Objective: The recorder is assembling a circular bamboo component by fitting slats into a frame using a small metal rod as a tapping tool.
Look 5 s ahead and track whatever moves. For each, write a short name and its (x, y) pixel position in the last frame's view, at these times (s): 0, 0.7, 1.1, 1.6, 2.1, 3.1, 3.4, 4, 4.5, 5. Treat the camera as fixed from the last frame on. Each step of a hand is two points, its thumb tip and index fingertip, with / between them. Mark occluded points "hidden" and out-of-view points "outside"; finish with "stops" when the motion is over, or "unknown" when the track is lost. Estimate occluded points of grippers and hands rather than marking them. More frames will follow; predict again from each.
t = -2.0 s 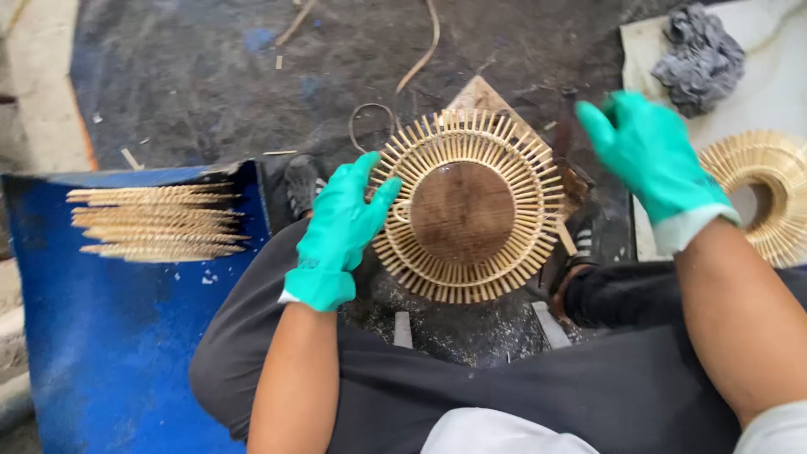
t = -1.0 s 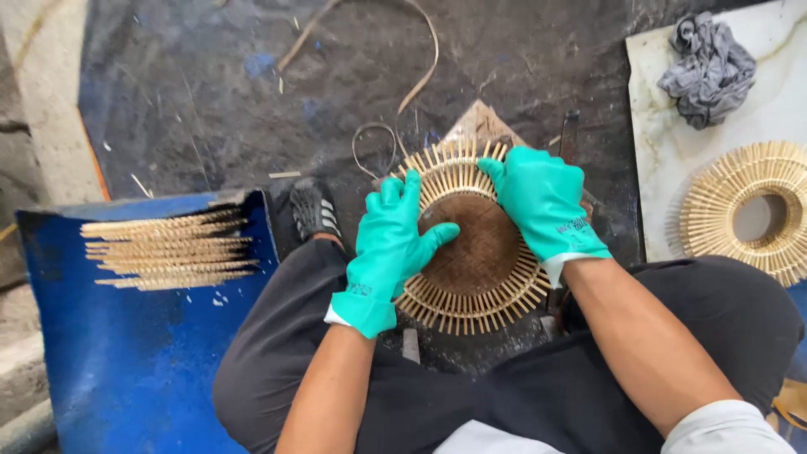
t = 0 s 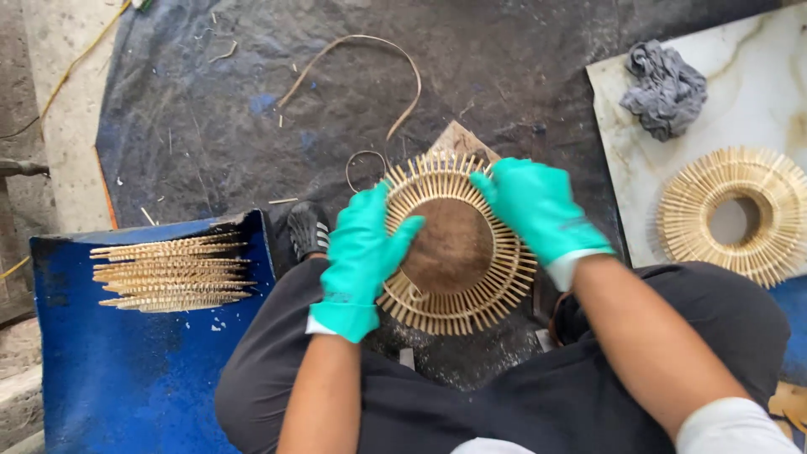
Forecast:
round spoked bamboo frame with brown wooden center: (450, 243) (445, 225) (450, 232) (453, 242) (446, 239) (443, 232) (445, 225) (434, 257) (442, 249) (449, 237)
long dark metal blade tool: (544, 208) (544, 208) (544, 208) (544, 208) (544, 208) (544, 208) (547, 217) outside hidden (736, 425)
short flat bamboo stick: (549, 254) (549, 254) (549, 254) (549, 254) (549, 254) (549, 254) (534, 256) (496, 261) (501, 264) (523, 233)
left hand: (420, 222)/(391, 179) (428, 213)/(409, 157) (413, 229)/(379, 178) (434, 242)/(390, 177) (430, 236)/(388, 179) (437, 251)/(398, 184) (436, 247)/(391, 184) (466, 270)/(468, 239) (464, 270)/(462, 255) (467, 267)/(450, 205)
right hand: (474, 177)/(500, 184) (443, 164)/(470, 165) (489, 115)/(512, 124) (535, 127)/(557, 134) (548, 174)/(572, 171) (537, 181)/(566, 184) (526, 214)/(583, 187) (529, 270)/(540, 259) (555, 271)/(550, 232) (567, 248)/(573, 241)

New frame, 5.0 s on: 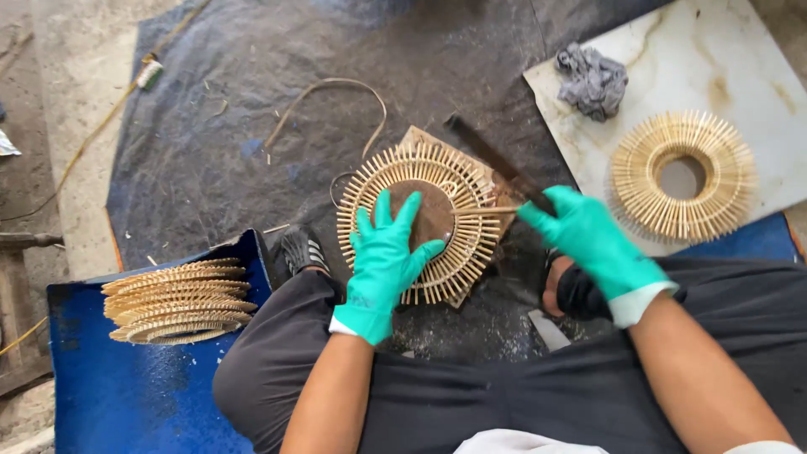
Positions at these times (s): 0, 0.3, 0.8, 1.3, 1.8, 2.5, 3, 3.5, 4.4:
round spoked bamboo frame with brown wooden center: (419, 222) (419, 209) (417, 206) (415, 208) (415, 210) (418, 210) (415, 201) stops
long dark metal blade tool: (517, 180) (504, 147) (457, 26) (514, 272) (527, 287) (487, 145) (476, 139) (473, 120) (463, 127)
short flat bamboo stick: (487, 211) (491, 206) (519, 179) (571, 284) (559, 294) (529, 193) (493, 206) (496, 197) (490, 194)
left hand: (440, 247)/(415, 193) (438, 253)/(419, 191) (441, 241)/(413, 186) (443, 242)/(412, 187) (442, 245)/(414, 188) (438, 247)/(418, 190) (438, 245)/(417, 188) (425, 255)/(418, 198) (429, 247)/(406, 193)
right hand: (523, 212)/(530, 208) (527, 204)/(545, 198) (546, 182)/(540, 173) (549, 296)/(503, 297) (534, 287)/(491, 295) (571, 204)/(560, 205) (521, 204)/(541, 196) (528, 196)/(547, 192) (519, 192)/(539, 185)

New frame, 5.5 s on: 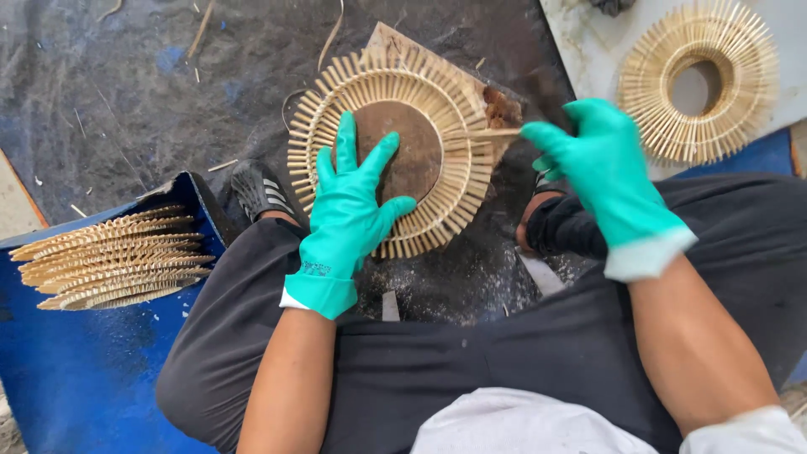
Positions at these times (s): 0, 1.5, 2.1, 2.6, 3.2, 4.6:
long dark metal blade tool: (555, 107) (575, 108) (623, 182) (638, 150) (578, 101) (574, 98)
short flat bamboo stick: (485, 134) (483, 156) (442, 219) (478, 171) (483, 157) (480, 146)
right hand: (531, 131)/(551, 123) (522, 146)/(538, 148) (500, 186)/(497, 175) (535, 159)/(538, 152) (521, 148)/(543, 147) (519, 137)/(540, 138)

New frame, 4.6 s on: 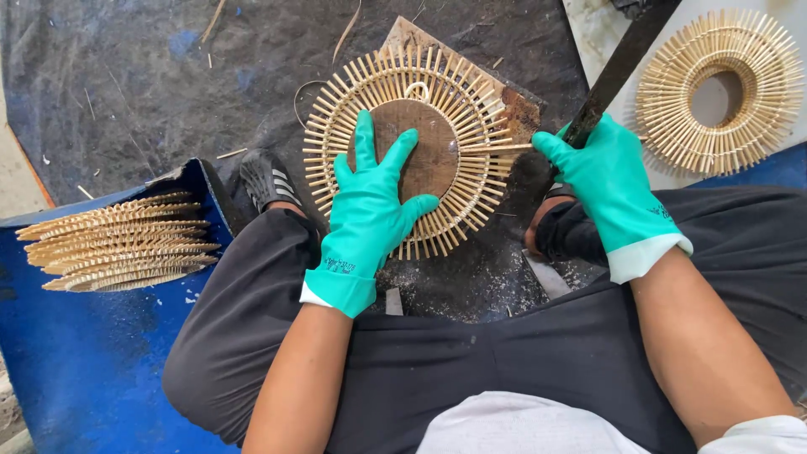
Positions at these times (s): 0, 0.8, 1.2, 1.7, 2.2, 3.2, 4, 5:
long dark metal blade tool: (596, 103) (654, 147) (601, 103) (616, 105) (590, 104) (594, 105) (653, 151) (668, 140)
short flat bamboo stick: (497, 148) (491, 170) (499, 147) (505, 141) (496, 146) (497, 153) (475, 179) (486, 163)
left hand: (432, 208)/(411, 134) (425, 213)/(421, 145) (427, 210)/(411, 132) (415, 204)/(418, 143) (430, 207)/(406, 126) (427, 214)/(409, 135) (420, 209)/(416, 135) (404, 206)/(420, 149)
right hand: (537, 141)/(559, 143) (551, 151)/(553, 147) (540, 140)/(563, 144) (551, 135)/(572, 140) (536, 139)/(555, 135) (541, 145)/(565, 143) (536, 157)/(541, 150) (549, 142)/(553, 133)

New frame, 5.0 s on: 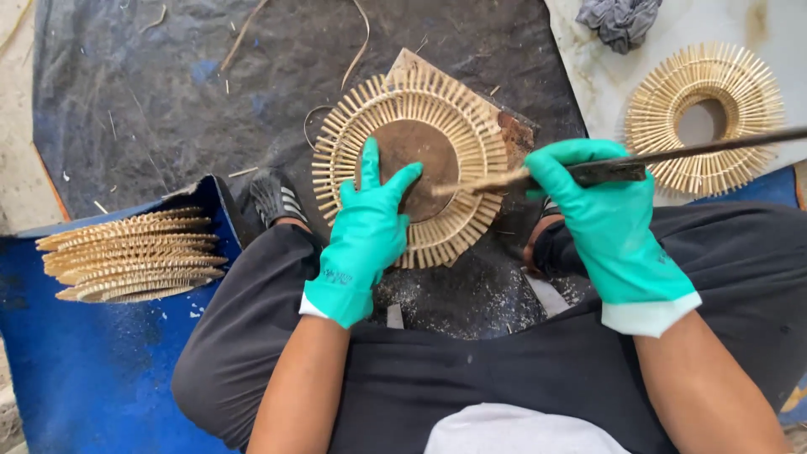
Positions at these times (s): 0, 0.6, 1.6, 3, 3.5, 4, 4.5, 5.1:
round spoked bamboo frame with brown wooden center: (410, 166) (411, 170) (410, 179) (404, 185) (411, 188) (395, 187) (501, 172) (501, 159)
long dark metal blade tool: (643, 161) (653, 118) (598, 191) (536, 151) (523, 171) (516, 114) (538, 81) (659, 101)
short flat bamboo stick: (479, 183) (519, 150) (536, 207) (510, 113) hidden hidden hidden hidden
left hand: (404, 224)/(418, 170) (429, 224)/(405, 159) (421, 231)/(411, 162) (314, 197)/(318, 201) (325, 200)/(323, 199) (308, 189)/(322, 193) (489, 200)/(500, 148) (521, 173)/(520, 139)
right hand: (536, 163)/(540, 156) (568, 137)/(576, 141) (559, 193)/(546, 215) (529, 129)/(517, 135) (512, 147)/(499, 157) (490, 119)/(494, 136) (519, 128)/(504, 150) (597, 97)/(570, 105)

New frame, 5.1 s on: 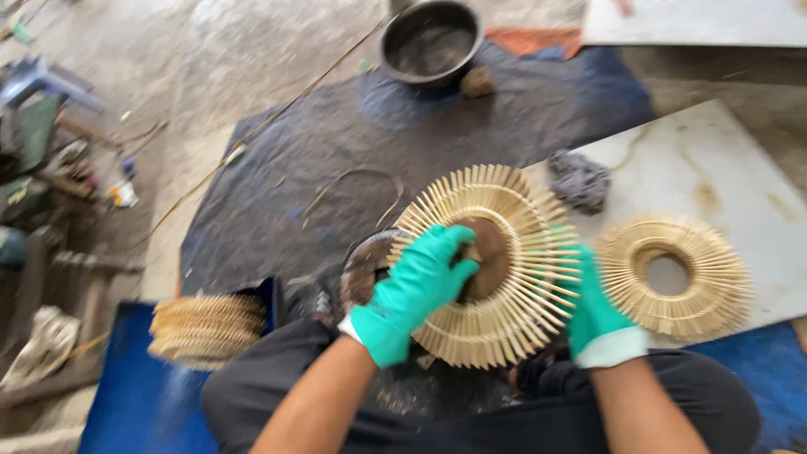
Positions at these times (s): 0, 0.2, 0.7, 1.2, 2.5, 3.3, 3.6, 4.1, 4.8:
round spoked bamboo frame with brown wooden center: (483, 265) (415, 280) (399, 290) (398, 287) (397, 284) stops
long dark metal blade tool: (591, 233) (623, 239) (576, 283) (520, 377) (519, 366) (522, 358) (525, 364) (526, 365) (523, 358)
left hand: (473, 259)/(470, 237) (412, 282)/(412, 261) (424, 308)/(398, 254) (425, 307)/(405, 254) (423, 307)/(415, 253) (426, 302)/(420, 260) (424, 304)/(416, 256) stops
right hand: (568, 235)/(548, 240) (635, 213)/(588, 228) (568, 264)/(569, 240) (511, 337)/(507, 317) (501, 332)/(501, 313) (504, 324)/(506, 310) stops

